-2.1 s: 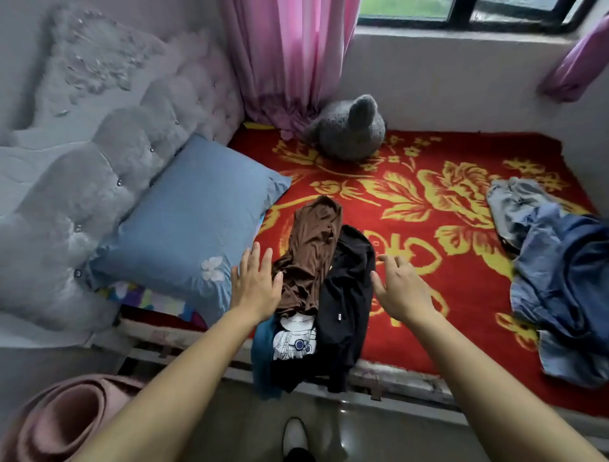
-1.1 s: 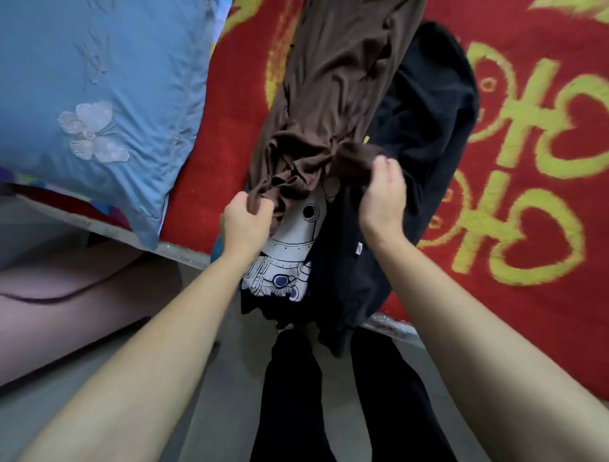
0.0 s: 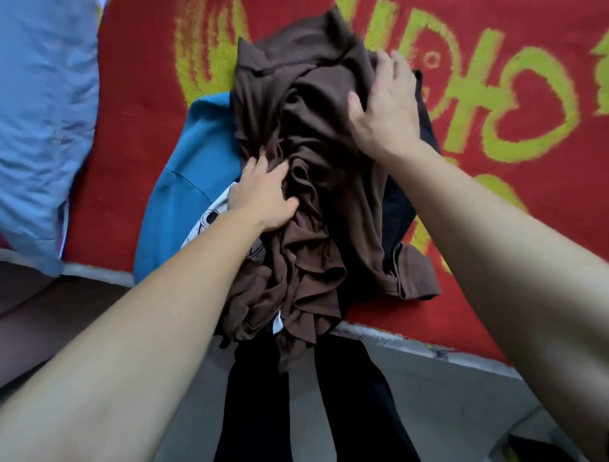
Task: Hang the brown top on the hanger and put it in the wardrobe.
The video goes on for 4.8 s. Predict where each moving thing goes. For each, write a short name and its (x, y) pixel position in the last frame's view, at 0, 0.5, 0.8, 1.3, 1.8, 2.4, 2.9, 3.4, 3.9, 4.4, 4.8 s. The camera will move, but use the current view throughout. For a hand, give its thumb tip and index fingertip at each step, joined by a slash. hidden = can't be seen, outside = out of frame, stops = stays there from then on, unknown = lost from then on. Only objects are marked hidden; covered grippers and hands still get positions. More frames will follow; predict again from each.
brown long-sleeved top: (309, 181) (311, 172) (317, 204) (245, 269) hidden hidden hidden hidden hidden hidden outside
left hand: (293, 197)/(285, 156) (291, 198)/(288, 154) (227, 140)/(209, 109) unknown
right hand: (353, 91)/(382, 54) (342, 15)/(339, 30) (346, 18)/outside unknown

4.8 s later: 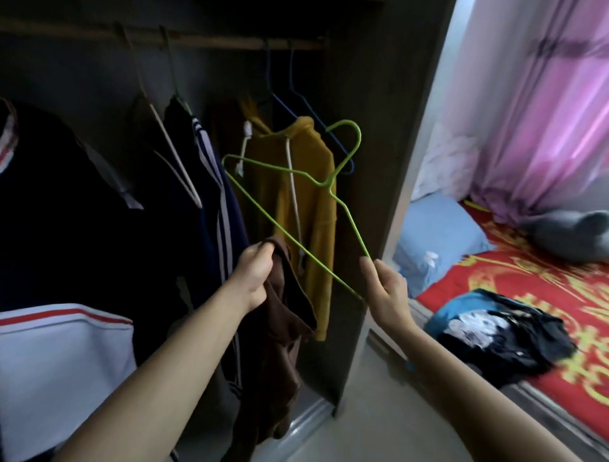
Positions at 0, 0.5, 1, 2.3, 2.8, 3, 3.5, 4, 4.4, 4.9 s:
brown long-sleeved top: (276, 348) (354, 378) (365, 360) (400, 341) (389, 342) (391, 341) (389, 333) (377, 323) (366, 332) (373, 318)
lime green wire hanger: (314, 210) (410, 286) (454, 306) (410, 290) (430, 263) (433, 256) (403, 230) (400, 220) (388, 217) (347, 219)
left hand: (269, 243)/(281, 246) (359, 274)/(369, 280) (333, 261)/(327, 259) (377, 240)/(383, 231) (445, 239)/(420, 247) (448, 226)/(428, 246) (400, 193)/(387, 214) (423, 188)/(381, 215) (399, 190)/(374, 208) (362, 207)/(338, 213)
right hand: (363, 257)/(361, 283) (432, 296)/(428, 285) (473, 291)/(463, 303) (414, 265)/(401, 284) (439, 252)/(423, 266) (428, 251)/(428, 271) (428, 292)/(420, 269) (396, 289)/(400, 256) (378, 310)/(389, 305) (447, 286)/(451, 290)

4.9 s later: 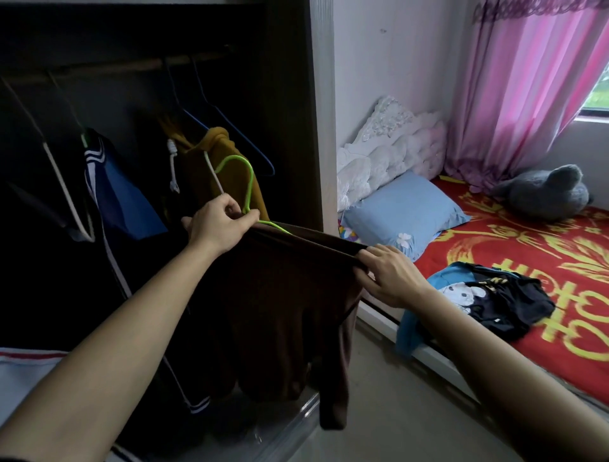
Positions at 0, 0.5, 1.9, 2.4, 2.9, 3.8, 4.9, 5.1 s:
brown long-sleeved top: (285, 310) (321, 311) (280, 306) (228, 270) (171, 192) (182, 229) hidden hidden
lime green wire hanger: (255, 219) (291, 227) (257, 187) (207, 152) (119, 89) (122, 116) hidden hidden
left hand: (259, 206)/(240, 216) (290, 236)/(294, 233) (222, 227)/(222, 221) (161, 194)/(147, 167) (69, 122)/(28, 74) (92, 158)/(58, 128) (412, 228)/(405, 202) (479, 253)/(468, 228)
right hand: (355, 267)/(362, 270) (326, 232)/(324, 233) (292, 184)/(297, 189) (232, 162)/(233, 173) (138, 102)/(133, 114) (143, 150)/(150, 137) (469, 254)/(483, 225) (555, 279)/(577, 252)

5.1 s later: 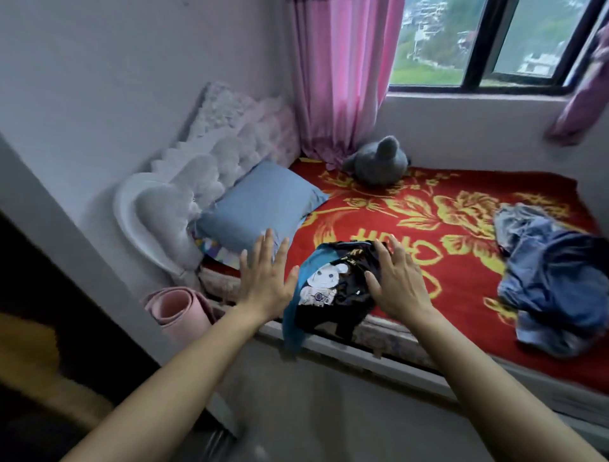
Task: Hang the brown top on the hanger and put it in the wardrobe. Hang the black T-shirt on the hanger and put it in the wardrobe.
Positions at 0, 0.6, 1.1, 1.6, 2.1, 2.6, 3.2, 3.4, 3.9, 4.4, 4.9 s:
black T-shirt with blue sleeves: (338, 286) (338, 286) (338, 286) (347, 302) (347, 306) (343, 306) (338, 307) (335, 308) (331, 297) (270, 327) outside
left hand: (295, 267)/(283, 238) (343, 233)/(339, 217) (347, 261)/(344, 252) (341, 253)/(343, 248) (341, 254)/(341, 258) (330, 268)/(334, 268) (332, 276)/(312, 284) (330, 285)/(320, 285) (313, 252)/(323, 247) (238, 264)/(255, 246) outside
right hand: (367, 272)/(379, 240) (393, 248)/(410, 232) (373, 268)/(386, 259) (375, 255)/(373, 240) (363, 271)/(366, 268) (358, 281)/(356, 276) (351, 282)/(348, 281) (353, 285)/(349, 286) (332, 249)/(316, 234) (291, 268)/(276, 259) (164, 425)/(147, 412)

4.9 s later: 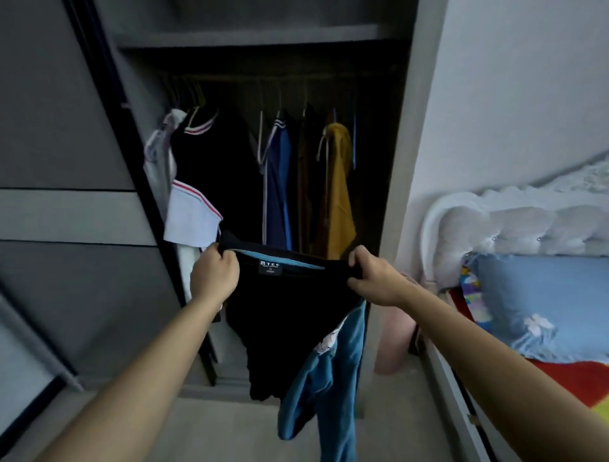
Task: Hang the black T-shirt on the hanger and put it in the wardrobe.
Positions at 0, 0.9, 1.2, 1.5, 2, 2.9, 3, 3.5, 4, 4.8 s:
black T-shirt with blue sleeves: (295, 324) (243, 232) (237, 215) (230, 220) (237, 222) (268, 232) (264, 238) (248, 282) (255, 342) (290, 382)
blue wire hanger: (354, 138) (354, 138) (354, 138) (354, 138) (352, 135) (368, 139) (363, 148) (337, 222) (344, 310) (416, 368)
left hand: (223, 251)/(228, 255) (193, 184)/(185, 189) (198, 169)/(198, 182) (223, 171)/(224, 177) (256, 166)/(250, 166) (279, 180)/(277, 181) (280, 182)/(280, 182) (292, 213)/(292, 219) (307, 272)/(313, 270) (327, 299)/(325, 294)
right hand: (350, 284)/(352, 270) (259, 154)/(264, 166) (261, 154)/(266, 166) (265, 161)/(267, 171) (323, 143)/(337, 150) (357, 152)/(350, 168) (353, 167)/(345, 186) (314, 263)/(300, 293) (313, 278)/(330, 283) (365, 390)/(371, 382)

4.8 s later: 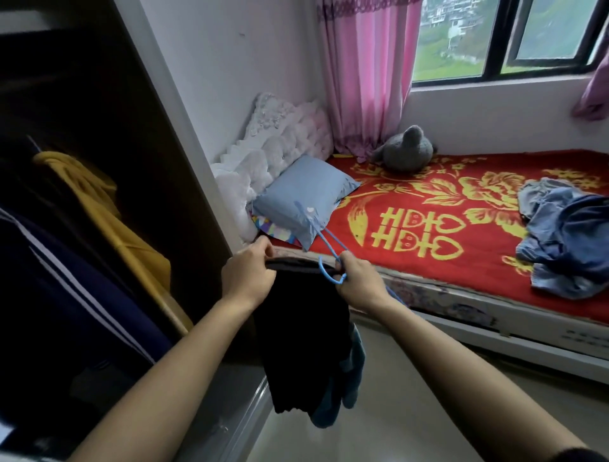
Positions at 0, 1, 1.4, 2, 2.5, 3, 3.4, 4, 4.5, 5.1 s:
black T-shirt with blue sleeves: (306, 338) (257, 354) (260, 321) (280, 326) (246, 333) (245, 310) (260, 317) (257, 311) (279, 306) (280, 312)
blue wire hanger: (333, 252) (369, 303) (333, 305) (315, 285) (299, 264) (268, 232) (263, 222) (255, 241) (292, 237) (299, 219)
left hand: (270, 262)/(269, 259) (241, 252)/(234, 259) (271, 240)/(271, 256) (264, 237)/(262, 263) (265, 225)/(269, 239) (252, 205)/(246, 222) (242, 195)/(238, 215) (252, 224)/(238, 228) (230, 212)/(234, 233) (227, 210)/(244, 232)
right hand: (342, 278)/(341, 269) (335, 268)/(336, 289) (300, 272)/(293, 289) (303, 251)/(298, 248) (326, 248)/(338, 279) (298, 286)/(303, 279) (303, 302)/(315, 292) (312, 243)/(317, 240) (323, 232)/(332, 233) (332, 221)/(342, 225)

